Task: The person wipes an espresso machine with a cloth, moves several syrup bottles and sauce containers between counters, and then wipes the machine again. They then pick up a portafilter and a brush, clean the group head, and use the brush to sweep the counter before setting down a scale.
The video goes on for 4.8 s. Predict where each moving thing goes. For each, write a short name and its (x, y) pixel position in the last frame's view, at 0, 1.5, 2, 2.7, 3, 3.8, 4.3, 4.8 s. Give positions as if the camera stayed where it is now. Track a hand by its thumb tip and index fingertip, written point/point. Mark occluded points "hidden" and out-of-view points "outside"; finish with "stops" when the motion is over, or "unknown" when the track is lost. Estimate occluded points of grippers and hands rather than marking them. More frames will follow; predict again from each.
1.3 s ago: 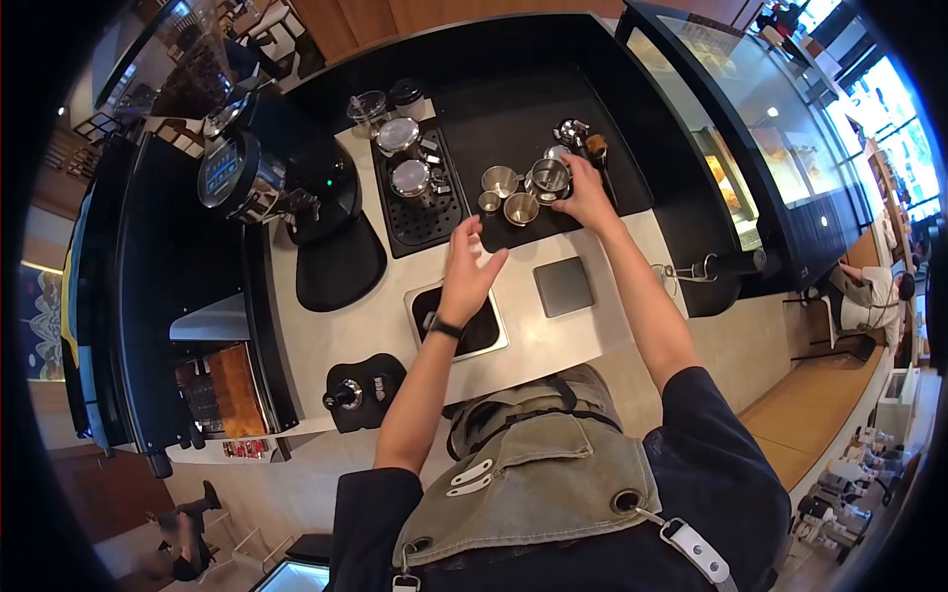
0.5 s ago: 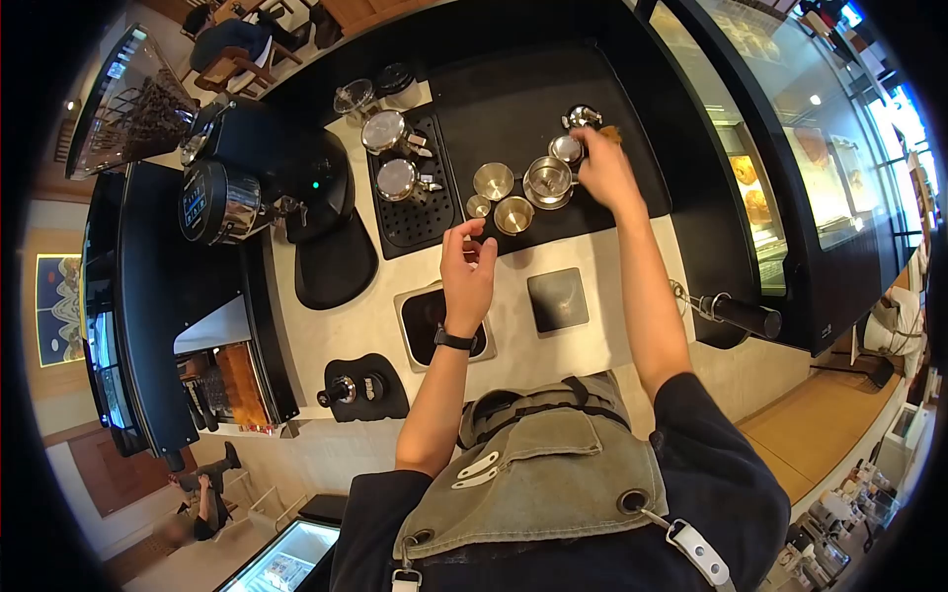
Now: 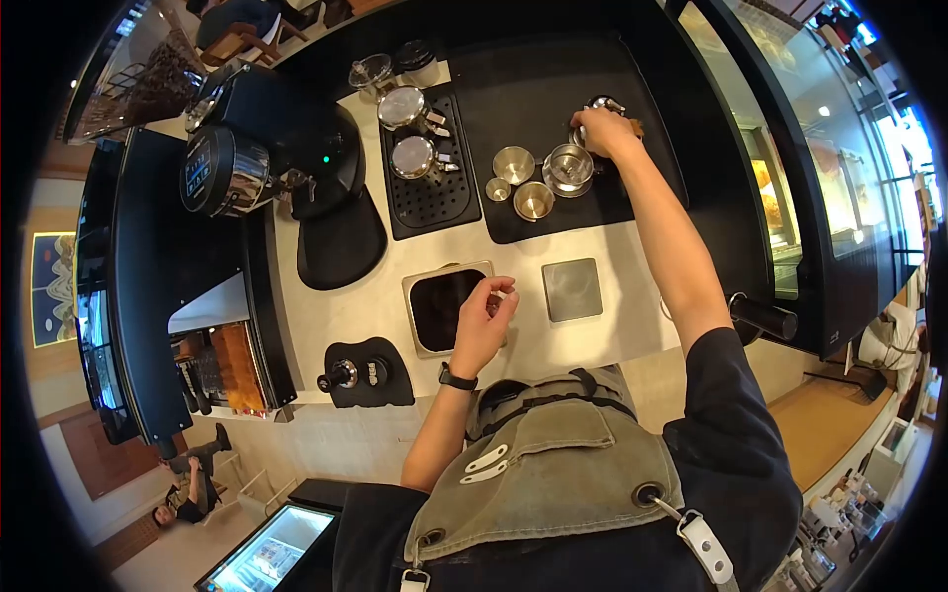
steel drip coffee filter with saucer: (569, 169) (578, 181) (597, 223) (424, 360) (332, 449) (218, 427) (218, 409) hidden
left hand: (516, 297)/(512, 284) (532, 300)/(530, 289) (582, 285)/(548, 221) (461, 388)/(395, 336) (363, 461)/(317, 431) (222, 417)/(219, 425) (226, 403)/(217, 405) (320, 449)/(327, 446)
right hand: (589, 139)/(575, 124) (600, 198)/(593, 203) (627, 239)/(615, 244) (464, 345)/(467, 345) (354, 431)/(361, 427) (316, 446)/(319, 441) (322, 445)/(328, 440) (394, 396)/(398, 383)

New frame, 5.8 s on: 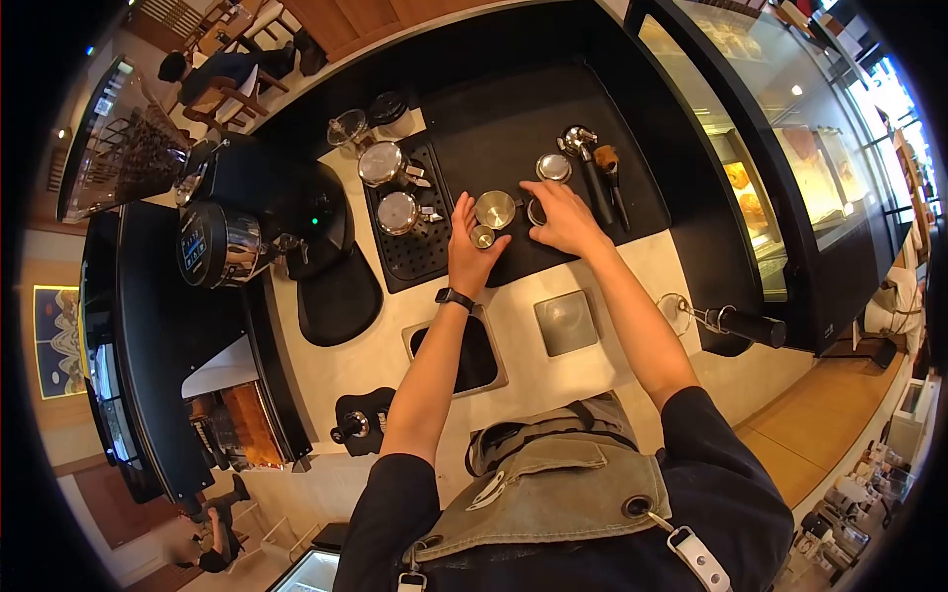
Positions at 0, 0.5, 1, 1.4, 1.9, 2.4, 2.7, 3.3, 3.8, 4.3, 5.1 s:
round steel lid: (552, 167) (552, 167) (552, 167) (542, 171) (537, 246) (527, 255) (549, 414) (709, 510) (776, 541) (802, 533) (799, 538)
steel cup with handle: (495, 209) (485, 221) (463, 247) (447, 290) (449, 317) (438, 367) (461, 381) (738, 459) (801, 506) (810, 510) (786, 528)
small steel jigger: (481, 237) (477, 242) (454, 272) (441, 319) (443, 346) (430, 395) (445, 406) (732, 464) (802, 501) (814, 503) (802, 519)
plain steel cup: (539, 212) (543, 219) (540, 244) (540, 244) (535, 249) (523, 255) (529, 396) (697, 500) (771, 536) (799, 529) (797, 534)
left hand: (511, 238)/(465, 193) (501, 237)/(473, 208) (483, 266)/(450, 239) (469, 312)/(431, 282) (470, 338)/(428, 308) (460, 393)/(418, 362) (481, 413)/(454, 368) (731, 486)/(761, 456) (796, 514)/(815, 506) (810, 511)/(819, 514) (800, 523)/(803, 531)
right hand: (536, 229)/(529, 186) (539, 239)/(536, 195) (548, 204)/(555, 176) (542, 185)/(543, 159) (542, 265)/(538, 225) (535, 272)/(522, 237) (540, 438)/(545, 398) (699, 515)/(719, 502) (775, 538)/(783, 539) (802, 529)/(805, 534) (788, 535)/(785, 531)

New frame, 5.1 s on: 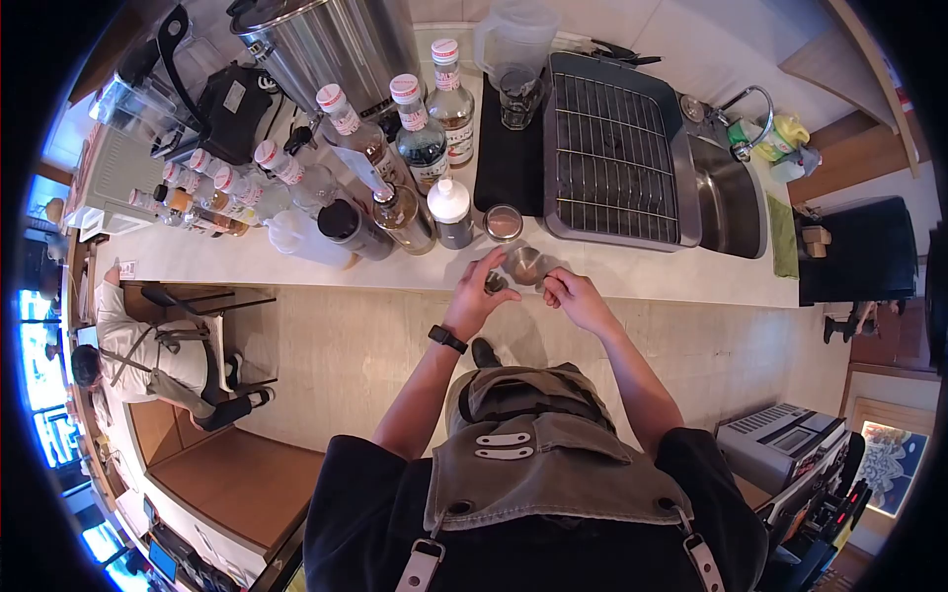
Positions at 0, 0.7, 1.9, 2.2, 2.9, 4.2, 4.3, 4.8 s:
left hand: (519, 297)/(500, 250) (507, 276)/(488, 247) (695, 581)/(664, 591) (719, 576)/(711, 580) outside (691, 589)/outside (690, 590)/outside (668, 582)/(656, 582)
right hand: (548, 280)/(547, 289) (557, 269)/(556, 266) (649, 582)/(633, 583) (717, 567)/(714, 560) (655, 582)/outside outside outside outside

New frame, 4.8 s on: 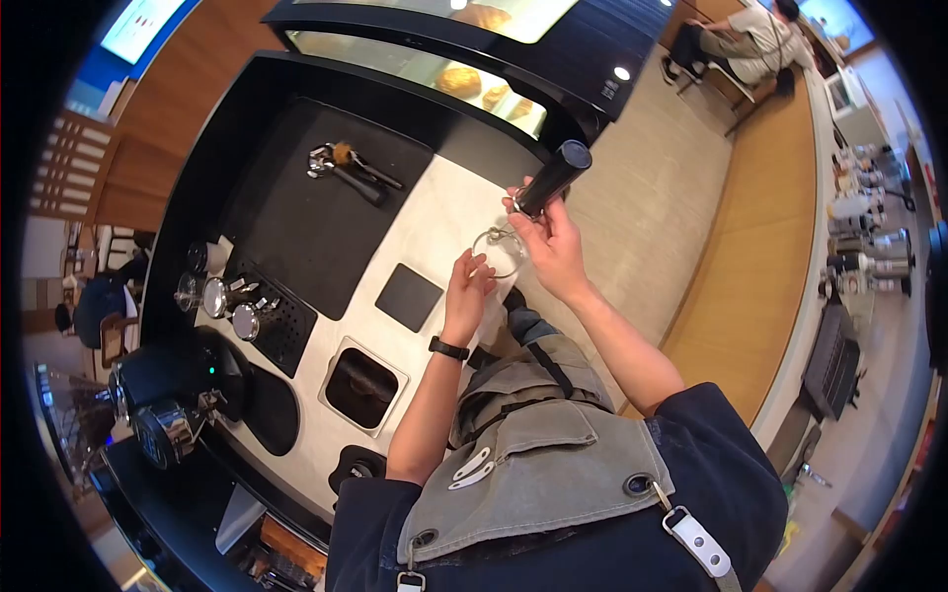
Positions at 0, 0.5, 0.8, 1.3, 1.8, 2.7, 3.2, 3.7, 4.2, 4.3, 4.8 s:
black milk frother on wire stand: (535, 195) (687, 266) (784, 264) (850, 218) (856, 181) (850, 190) (849, 192) hidden hidden hidden hidden
left hand: (480, 266)/(471, 250) (616, 278)/(614, 267) (734, 253)/(722, 243) (807, 203)/(805, 200) (827, 171)/(825, 172) (826, 179)/(825, 181) (807, 161)/(804, 165) (689, 166)/(674, 162) (629, 320)/(618, 317) (608, 338)/(595, 335) (500, 377)/(478, 368)
right hand: (514, 221)/(523, 183) (677, 280)/(694, 249) (781, 266)/(793, 253) (852, 210)/(855, 215) (859, 168)/(863, 176) (853, 175)/(858, 187) (788, 183)/(784, 185) (744, 252)/(742, 255) (655, 259)/(657, 261) (625, 303)/(623, 304) (376, 178)/(377, 165)

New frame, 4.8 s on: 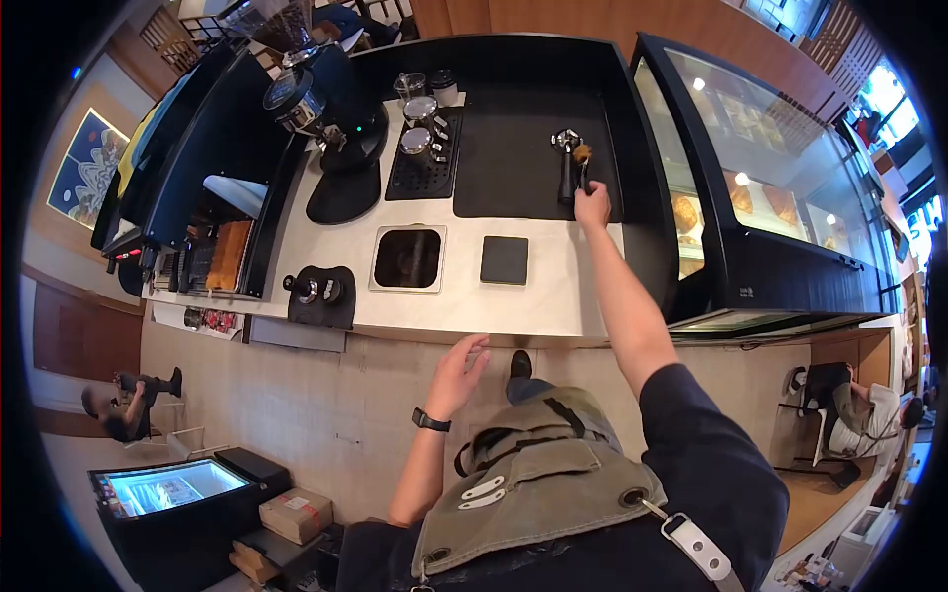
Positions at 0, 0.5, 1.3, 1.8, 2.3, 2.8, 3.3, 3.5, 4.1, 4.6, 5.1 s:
portafilter with black handle: (566, 155) (566, 155) (548, 137) (506, 165) (451, 256) (161, 324) (82, 244) (99, 214) (111, 203) (118, 200) (121, 196)
brush with brown bristles and black handle: (584, 166) (614, 164) (589, 166) (555, 195) (489, 301) (381, 306) (180, 307) (94, 270) (110, 218) (95, 201) (145, 243)
thin metal tool: hidden (583, 170) (543, 186) (543, 196) (498, 297) (399, 294) (235, 246) (194, 232) (121, 208) (131, 200) hidden
left hand: (489, 356)/(486, 336) (544, 198)/(542, 193) (558, 153)/(550, 157) (525, 191)/(522, 188) (460, 289)/(456, 290) (173, 344)/(186, 336) (85, 248)/(92, 257) (102, 219)/(106, 228) (111, 205)/(115, 211) (117, 199)/(122, 206) (112, 209)/(113, 208)
right hand: (580, 190)/(589, 186) (603, 177)/(610, 183) (582, 182)/(591, 186) (530, 214)/(531, 216) (476, 315)/(476, 315) (392, 322)/(397, 320) (214, 310)/(208, 299) (108, 259)/(99, 253) (118, 212)/(115, 208) (100, 203)/(99, 193) (160, 240)/(169, 217)

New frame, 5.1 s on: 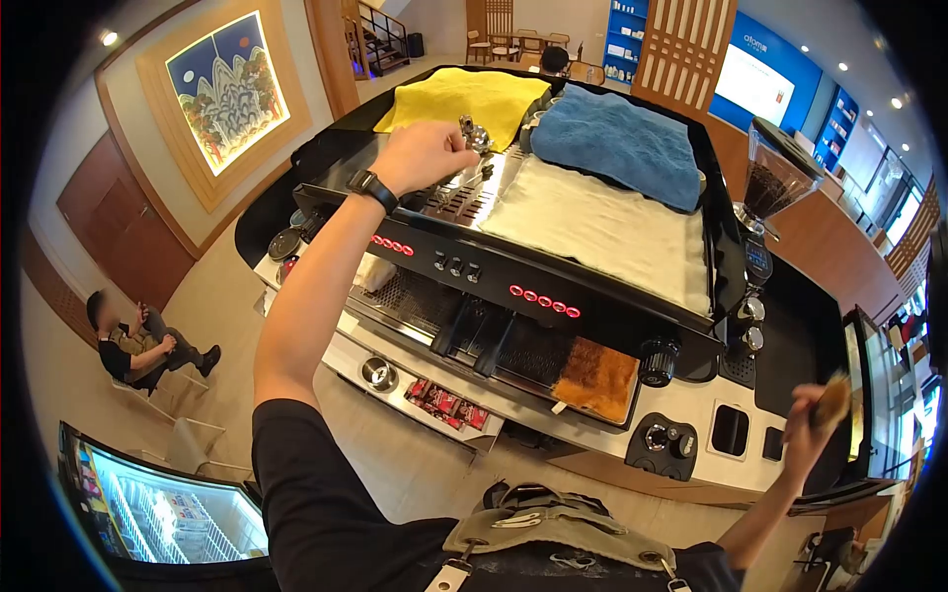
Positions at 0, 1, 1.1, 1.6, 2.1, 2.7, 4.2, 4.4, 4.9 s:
brush with brown bristles and black handle: (827, 406) (695, 499) (725, 510) (789, 500) (826, 452) (792, 321) (798, 352) (800, 378) (799, 395)
square black scale: (773, 444) (773, 444) (773, 444) (773, 444) (771, 458) (765, 452) (716, 394) (708, 404) (704, 406)
left hand: (474, 161)/(455, 156) (688, 500)/(694, 475) (706, 505)/(709, 491) (784, 477)/(782, 459) (770, 470)/(787, 432) (775, 466)/(773, 428) (733, 407)/(722, 383) (726, 413)/(713, 394) (721, 417)/(710, 398)
right hand: (801, 398)/(813, 382) (705, 517)/(704, 498) (731, 522)/(728, 512) (794, 501)/(789, 502) (827, 452)/(825, 452) (797, 317)/(792, 318) (812, 346)/(804, 349) (814, 373)/(805, 376) (811, 393)/(804, 394)

